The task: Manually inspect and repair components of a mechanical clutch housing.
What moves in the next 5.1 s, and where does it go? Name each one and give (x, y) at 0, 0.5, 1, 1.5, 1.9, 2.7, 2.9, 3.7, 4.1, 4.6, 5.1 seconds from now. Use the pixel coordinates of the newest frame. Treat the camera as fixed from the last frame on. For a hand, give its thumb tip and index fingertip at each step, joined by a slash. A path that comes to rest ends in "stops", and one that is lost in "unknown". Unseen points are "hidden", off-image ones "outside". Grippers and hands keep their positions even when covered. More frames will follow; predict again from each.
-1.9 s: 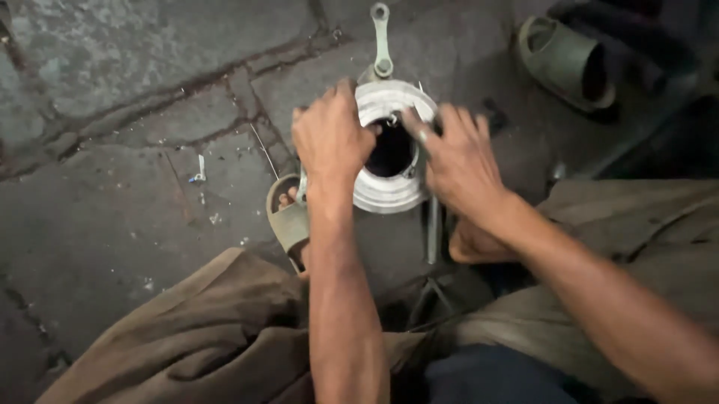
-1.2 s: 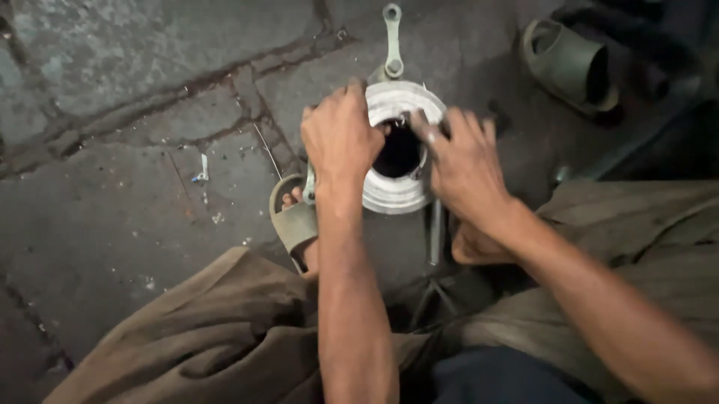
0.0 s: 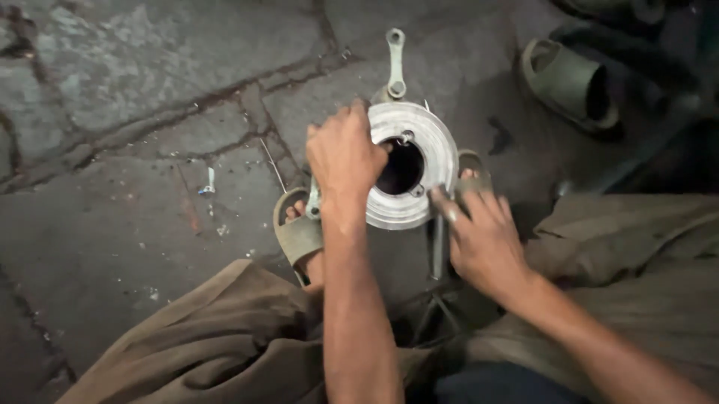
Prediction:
round metal clutch plate assembly with link arms: (397, 165) (382, 170) (359, 160) (380, 165) (389, 161) (401, 164) (397, 162) (397, 158) (394, 158) (398, 160) (400, 161)
small dark piece of sandpaper: hidden (490, 119) (462, 104) (476, 118) (500, 118) (441, 140) (444, 168) (444, 140) (446, 142) (451, 140) (455, 163)
left hand: (380, 140)/(362, 113) (385, 147)/(403, 100) (377, 139)/(420, 128) (405, 135)/(441, 123) (351, 134)/(306, 105) (382, 129)/(358, 113) (375, 121)/(357, 109) (377, 123)/(360, 107) stops
right hand: (459, 221)/(435, 181) (486, 130)/(481, 110) (469, 111)/(470, 100) (482, 120)/(481, 112) (499, 117)/(500, 106) (459, 162)/(432, 137) (462, 177)/(437, 154) (448, 146)/(448, 133) (448, 141)/(466, 143) (443, 145)/(463, 148) (443, 159)/(463, 160)

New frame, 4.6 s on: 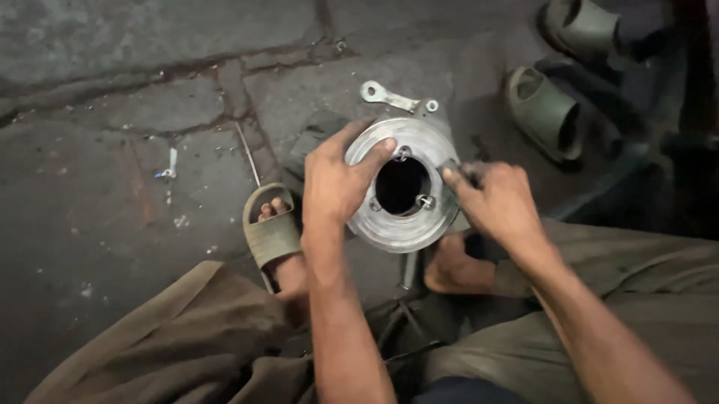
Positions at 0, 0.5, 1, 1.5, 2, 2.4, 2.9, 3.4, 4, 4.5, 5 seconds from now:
round metal clutch plate assembly with link arms: (402, 185) (403, 187) (398, 184) (399, 184) (402, 182) (397, 179) (384, 168) (381, 188) (380, 173) (389, 170) (399, 170)
small dark piece of sandpaper: (454, 169) (455, 193) (453, 158) (461, 179) (464, 173) (448, 141) (522, 159) (551, 148) (558, 137) (525, 136) (528, 132)
left hand: (390, 141)/(369, 116) (390, 142)/(369, 118) (392, 147)/(370, 121) (390, 142)/(370, 117) (391, 143)/(368, 117) (384, 140)/(364, 115) (344, 122)/(323, 121) (266, 141)/(283, 144) (261, 150)/(282, 97) (342, 121)/(322, 72) (366, 122)/(367, 110)
right hand: (446, 174)/(463, 178) (445, 189)/(462, 191) (437, 162)/(460, 167) (448, 181)/(472, 178) (445, 170)/(463, 174) (427, 152)/(460, 152) (539, 150)/(518, 161) (572, 124)/(543, 148) (573, 107)/(549, 130) (537, 121)/(519, 141) (509, 126)/(515, 113)

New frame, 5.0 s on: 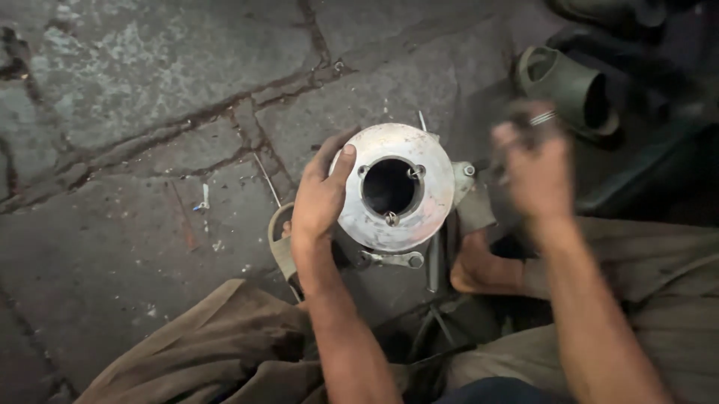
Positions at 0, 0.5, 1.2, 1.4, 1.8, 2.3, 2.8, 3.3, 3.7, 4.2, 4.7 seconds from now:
round metal clutch plate assembly with link arms: (392, 186) (399, 186) (403, 183) (403, 183) (404, 179) (408, 181) (407, 180) (407, 175) (397, 166) (393, 164) (396, 154)
small dark piece of sandpaper: (519, 132) (428, 142) (399, 143) (363, 190) (378, 185) (380, 186) (383, 154) (372, 186) (410, 135) (426, 151) (394, 128)
left hand: (353, 148)/(357, 133) (362, 144)/(372, 128) (330, 131)/(371, 125) (323, 131)/(372, 127) (318, 132)/(368, 124) (309, 135)/(372, 123) (309, 131)/(373, 125) (373, 124)/(384, 111) (366, 101)/(370, 100) (314, 149)/(323, 130) (348, 138)/(336, 125)
right hand: (497, 130)/(505, 115) (434, 143)/(443, 113) (400, 150)/(397, 132) (389, 200)/(365, 177) (400, 192)/(368, 171) (400, 172)/(394, 165) (406, 182)/(373, 164) (394, 197)/(358, 179) (415, 152)/(397, 103) (442, 119)/(410, 153) (401, 142)/(388, 130)

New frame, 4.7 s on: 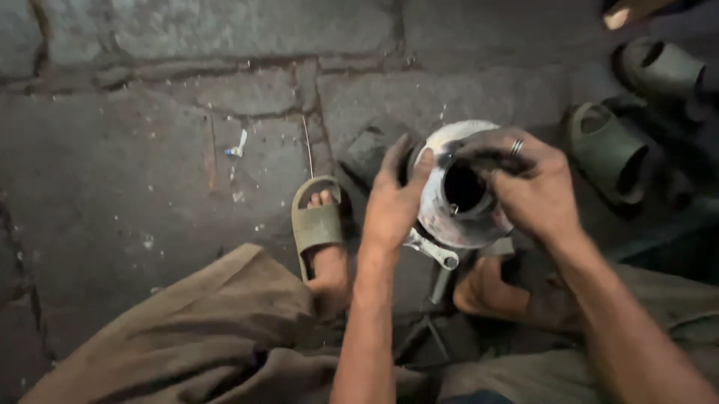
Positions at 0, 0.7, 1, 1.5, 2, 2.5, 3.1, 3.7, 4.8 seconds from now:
round metal clutch plate assembly with link arms: (465, 184) (464, 173) (468, 178) (465, 177) (467, 180) (456, 177) (430, 207) (476, 217) (458, 207)
small dark piece of sandpaper: (477, 158) (446, 177) (452, 198) (440, 179) (438, 212) (431, 170) (442, 210) (544, 202) (516, 178)
left hand: (429, 153)/(409, 135) (456, 225)/(378, 166) (461, 237)/(386, 173) (453, 238)/(412, 180) (442, 220)/(410, 174) (445, 237)/(429, 186) (411, 250)/(401, 187) (470, 221)/(444, 140) (456, 189)/(460, 139)
right hand: (478, 174)/(470, 158) (439, 187)/(449, 168) (452, 204)/(448, 197) (424, 177)/(444, 164) (422, 206)/(441, 200) (418, 155)/(437, 150) (438, 217)/(445, 195) (537, 195)/(546, 192) (500, 185)/(531, 167)

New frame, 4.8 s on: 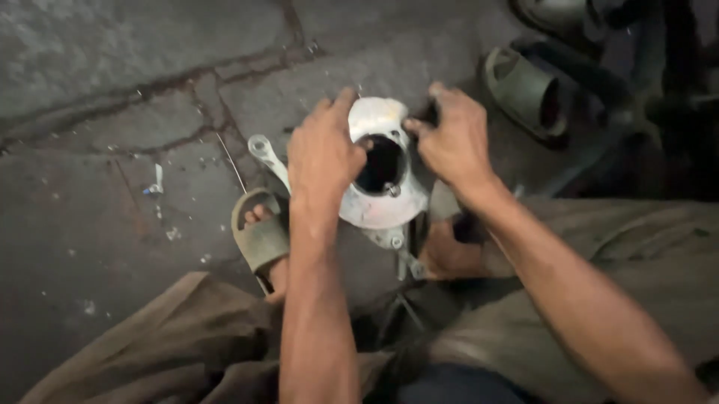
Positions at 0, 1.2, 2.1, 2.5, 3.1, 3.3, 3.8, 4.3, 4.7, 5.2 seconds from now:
round metal clutch plate assembly with link arms: (376, 163) (379, 168) (377, 172) (378, 172) (377, 179) (389, 170) (384, 195) (380, 205) (380, 217) (379, 216)
small dark piece of sandpaper: (425, 117) (448, 156) (422, 113) (422, 118) (366, 112) (439, 116) (434, 157) (437, 190) (470, 190) (419, 119)
left hand: (369, 146)/(355, 94) (362, 143)/(348, 90) (366, 152)/(360, 99) (365, 149)/(365, 100) (365, 145)/(361, 117) (364, 149)/(360, 118) (379, 155)/(406, 133) (348, 178)/(349, 79) (362, 178)/(370, 119) (360, 177)/(370, 141)
right hand: (412, 129)/(434, 102) (422, 156)/(447, 127) (410, 128)/(433, 100) (409, 136)/(430, 108) (373, 127)/(395, 104) (412, 129)/(437, 109) (413, 167)/(444, 155) (416, 194)/(438, 184) (444, 186)/(456, 187) (397, 133)/(422, 110)

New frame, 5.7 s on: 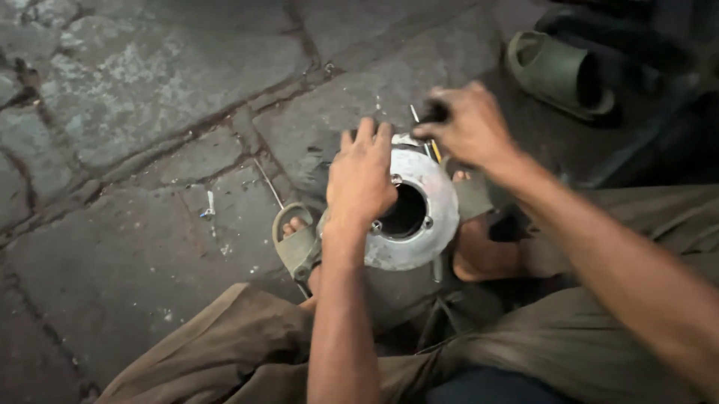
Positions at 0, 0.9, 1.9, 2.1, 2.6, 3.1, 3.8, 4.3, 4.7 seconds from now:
round metal clutch plate assembly with link arms: (399, 210) (400, 215) (398, 224) stops
small dark piece of sandpaper: (433, 113) (418, 127) (418, 138) (404, 134) (444, 130) (475, 117) (368, 93) (370, 88) (385, 96)
left hand: (378, 176)/(385, 140) (372, 182)/(355, 138) (379, 181)/(372, 150) (379, 180)/(373, 150) (378, 181)/(370, 145) (374, 180)/(365, 141) (379, 191)/(390, 118) (378, 183)/(377, 136) (378, 185)/(370, 113)
right hand: (420, 139)/(436, 108) (408, 145)/(414, 111) (419, 159)/(409, 128) (411, 157)/(409, 130) (441, 156)/(443, 121) (458, 116)/(464, 117) (364, 84)/(371, 80) (370, 77)/(367, 75) (384, 75)/(379, 75)

